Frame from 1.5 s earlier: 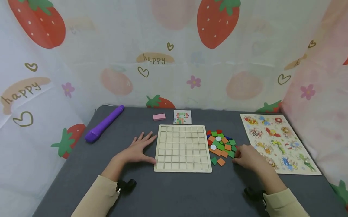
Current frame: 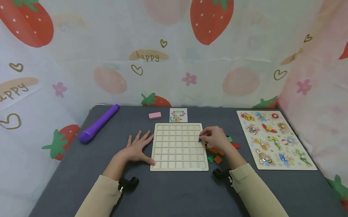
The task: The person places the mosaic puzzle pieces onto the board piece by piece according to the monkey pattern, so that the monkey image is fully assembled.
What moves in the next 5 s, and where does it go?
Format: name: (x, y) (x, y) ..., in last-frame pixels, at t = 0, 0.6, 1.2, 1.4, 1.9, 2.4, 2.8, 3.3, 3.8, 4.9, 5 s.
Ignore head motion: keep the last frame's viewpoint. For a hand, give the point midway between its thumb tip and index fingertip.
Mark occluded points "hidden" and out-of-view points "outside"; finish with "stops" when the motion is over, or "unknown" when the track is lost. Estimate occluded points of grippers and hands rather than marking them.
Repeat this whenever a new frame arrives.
orange square tile: (218, 160) (218, 160) (218, 160) (218, 160) (217, 160) (219, 160) (210, 143) (197, 137) (192, 137) stops
right hand: (196, 135) (193, 135) (203, 134) (207, 138) (211, 153) (214, 157) (206, 140) (193, 133) (189, 133) (196, 131) (198, 130)

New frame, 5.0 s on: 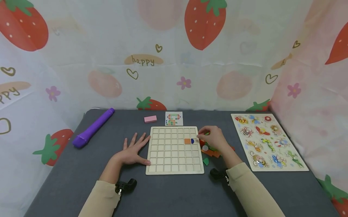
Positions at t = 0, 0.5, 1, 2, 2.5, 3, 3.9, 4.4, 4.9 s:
red quarter-circle tile: hidden (211, 131) (210, 132) (195, 130) (187, 133) (186, 136) stops
right hand: (194, 133) (205, 127) (206, 129) (192, 129) (185, 131) (183, 132) (197, 132) (211, 135) (220, 141)

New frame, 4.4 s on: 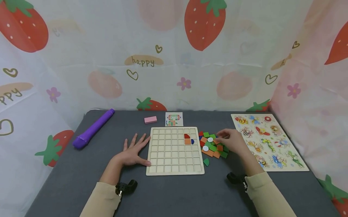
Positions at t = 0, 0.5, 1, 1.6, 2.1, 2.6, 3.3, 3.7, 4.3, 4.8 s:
red quarter-circle tile: hidden (229, 147) (230, 147) (218, 142) (202, 143) (190, 145) (187, 148) stops
right hand: (211, 135) (220, 142) (222, 145) (213, 138) (198, 140) (189, 141) (185, 143) (186, 141) (204, 139) (213, 141)

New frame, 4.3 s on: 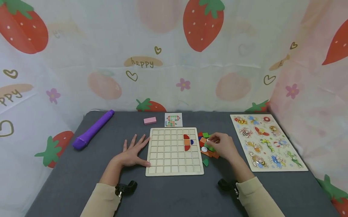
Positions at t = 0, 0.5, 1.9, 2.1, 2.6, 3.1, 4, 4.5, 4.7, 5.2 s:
green square tile: (223, 155) (223, 155) (209, 144) (203, 141) (189, 142) (181, 145) (180, 148) stops
right hand: (203, 139) (213, 142) (206, 139) (201, 138) (188, 139) (180, 141) (180, 142) (195, 136) (200, 136) (202, 138)

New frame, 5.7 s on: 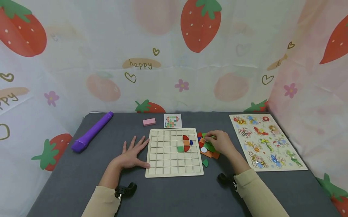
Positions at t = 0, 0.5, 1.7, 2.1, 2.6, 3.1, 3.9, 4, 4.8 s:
white round eye tile: (206, 139) (197, 138) (180, 143) stops
light green square tile: (211, 137) (211, 137) (211, 137) (211, 137) (211, 137) (211, 137) (210, 137) (209, 137) (192, 132)
right hand: (201, 135) (193, 135) (177, 140) (182, 137) (193, 138) (201, 135) (205, 134) (205, 133) (189, 130)

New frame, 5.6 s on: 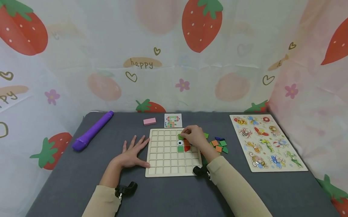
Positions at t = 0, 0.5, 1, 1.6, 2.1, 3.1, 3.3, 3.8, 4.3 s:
light green square tile: (206, 136) (206, 136) (206, 136) (205, 136) (205, 136) (191, 133) (186, 134) (176, 136) (174, 137)
right hand: (178, 133) (178, 133) (190, 130) (200, 131) (201, 134) (188, 130) (184, 131) (174, 132) (172, 134)

